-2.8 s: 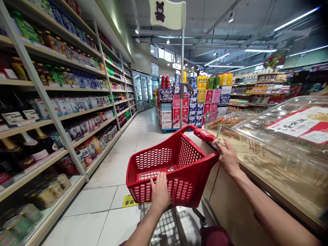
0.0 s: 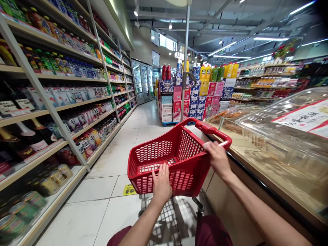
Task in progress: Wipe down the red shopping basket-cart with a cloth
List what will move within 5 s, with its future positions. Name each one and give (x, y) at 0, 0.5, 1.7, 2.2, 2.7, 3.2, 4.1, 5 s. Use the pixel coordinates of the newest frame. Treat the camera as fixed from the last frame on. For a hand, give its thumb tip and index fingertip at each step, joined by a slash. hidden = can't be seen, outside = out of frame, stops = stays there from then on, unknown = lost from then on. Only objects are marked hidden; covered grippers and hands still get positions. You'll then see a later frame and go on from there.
small white cloth: (207, 146) (202, 147) (163, 167) (143, 167) (149, 181) (161, 184) (173, 162) (185, 174)
left hand: (169, 184)/(168, 165) (169, 186)/(167, 165) (155, 188)/(155, 169) (133, 194)/(135, 175) (133, 189)/(138, 172) (145, 183)/(147, 167) (157, 180)/(159, 164) (165, 180)/(166, 162)
right hand: (209, 156)/(201, 147) (206, 157)/(198, 147) (172, 172)/(163, 164) (144, 179)/(137, 172) (152, 190)/(146, 185) (164, 186)/(157, 181) (177, 176)/(170, 169) (189, 177)/(181, 171)

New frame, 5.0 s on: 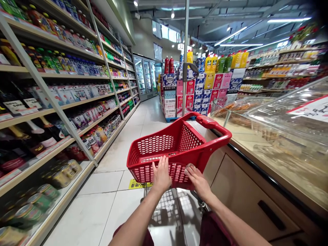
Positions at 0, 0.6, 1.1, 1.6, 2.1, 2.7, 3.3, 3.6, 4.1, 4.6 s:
small white cloth: (188, 169) (197, 151) (204, 158) (205, 140) (224, 130) (198, 142) (211, 138) (220, 134) (201, 144) (203, 165)
right hand: (192, 172)/(184, 166) (203, 164)/(195, 156) (212, 162)/(203, 154) (212, 147)/(204, 141) (221, 138)/(215, 130) (209, 147)/(199, 141) (213, 146)/(206, 138) (217, 144)/(211, 136) (210, 150)/(201, 144) (210, 172)/(201, 164)

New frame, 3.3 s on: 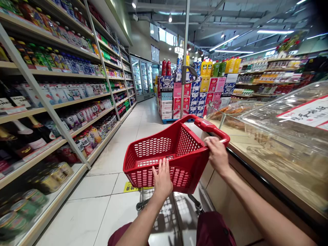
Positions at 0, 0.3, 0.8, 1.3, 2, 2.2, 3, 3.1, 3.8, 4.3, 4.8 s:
small white cloth: (208, 141) (216, 137) (198, 147) (200, 167) (202, 164) (206, 152) (189, 150) (178, 165) (138, 169) (153, 179) (171, 174)
left hand: (168, 180)/(167, 161) (167, 180)/(168, 160) (166, 179)/(167, 161) (166, 179)/(167, 160) (167, 181)/(168, 160) (167, 182)/(167, 161) (165, 180)/(162, 160) (163, 181)/(162, 161) (127, 184)/(129, 170) (128, 189)/(132, 170) (145, 179)/(145, 164)
right hand: (210, 148)/(203, 140) (214, 146)/(208, 138) (207, 152)/(198, 146) (207, 174)/(198, 166) (206, 170)/(199, 163) (208, 168)/(203, 159) (191, 165)/(187, 157) (181, 171)/(174, 165) (141, 182)/(133, 177) (157, 185)/(148, 182) (174, 177)/(166, 172)

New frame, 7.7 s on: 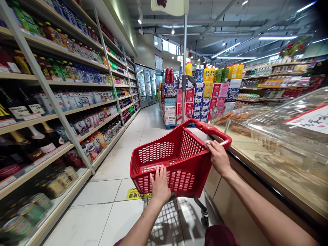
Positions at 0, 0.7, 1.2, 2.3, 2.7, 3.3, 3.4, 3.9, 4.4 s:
red shopping basket-cart: (174, 161) (175, 163) (174, 164) (175, 166) (178, 166) (179, 174) (178, 171) (175, 175) (173, 168)
small white cloth: (208, 144) (197, 150) (186, 157) (166, 175) (165, 173) (155, 193) (160, 196) (165, 205) (180, 197)
left hand: (165, 188)/(165, 168) (168, 190)/(167, 169) (163, 190)/(162, 169) (167, 184)/(165, 166) (162, 176)/(165, 170) (154, 193)/(158, 185) (161, 200)/(163, 189) (165, 206)/(170, 197) (173, 205)/(179, 197)
right hand: (207, 153)/(200, 146) (195, 160)/(188, 152) (187, 163)/(180, 156) (166, 176)/(166, 163) (180, 172)/(175, 167) (179, 177)/(178, 172) (182, 176)/(181, 172) (188, 183)/(185, 184) (192, 177)/(187, 169)

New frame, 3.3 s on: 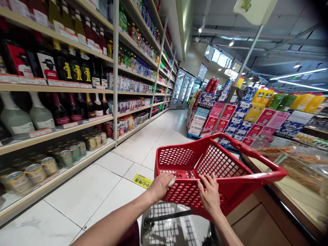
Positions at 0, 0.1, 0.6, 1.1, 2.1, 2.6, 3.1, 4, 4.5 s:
red shopping basket-cart: (205, 176) (204, 173) (198, 176) (197, 169) (202, 170) (209, 173) (204, 171) stops
small white cloth: (172, 182) (176, 187) (180, 197) (196, 199) (186, 186) (190, 184) (192, 183) (194, 211) (188, 215)
left hand: (171, 182)/(176, 177) (176, 191)/(181, 183) (180, 198)/(186, 193) (187, 203)/(194, 198) (186, 192)/(195, 187) (186, 188)/(189, 177) (174, 184)/(183, 180) (200, 216)/(198, 205) (193, 207)/(194, 205)
right hand: (199, 181)/(199, 176) (204, 182)/(201, 178) (208, 191)/(202, 191) (213, 188)/(209, 179) (220, 192)/(223, 181) (219, 200)/(218, 186) (191, 194)/(187, 184) (201, 207)/(192, 206) (192, 223)/(191, 205)

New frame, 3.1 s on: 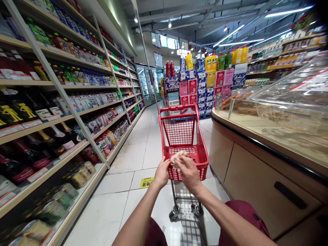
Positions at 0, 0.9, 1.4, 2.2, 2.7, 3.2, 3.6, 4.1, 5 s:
red shopping basket-cart: (183, 143) (177, 142) (177, 142) (171, 145) (174, 144) (176, 145) (178, 145) stops
small white cloth: (178, 159) (187, 178) (186, 184) (189, 176) (176, 173) (182, 178) (193, 179) (198, 175) (199, 175)
left hand: (167, 168)/(173, 161) (191, 179)/(189, 171) (186, 176)/(188, 174) (169, 177)/(176, 166) (169, 174)/(176, 162) (170, 177)/(178, 165) (174, 174)/(180, 167) stops
right hand: (181, 168)/(174, 162) (189, 172)/(185, 175) (191, 188)/(185, 176) (197, 177)/(189, 175) (181, 182)/(174, 176) (190, 180)/(184, 180) (201, 180)/(195, 179) (205, 177)/(199, 173) (206, 178)/(199, 176)

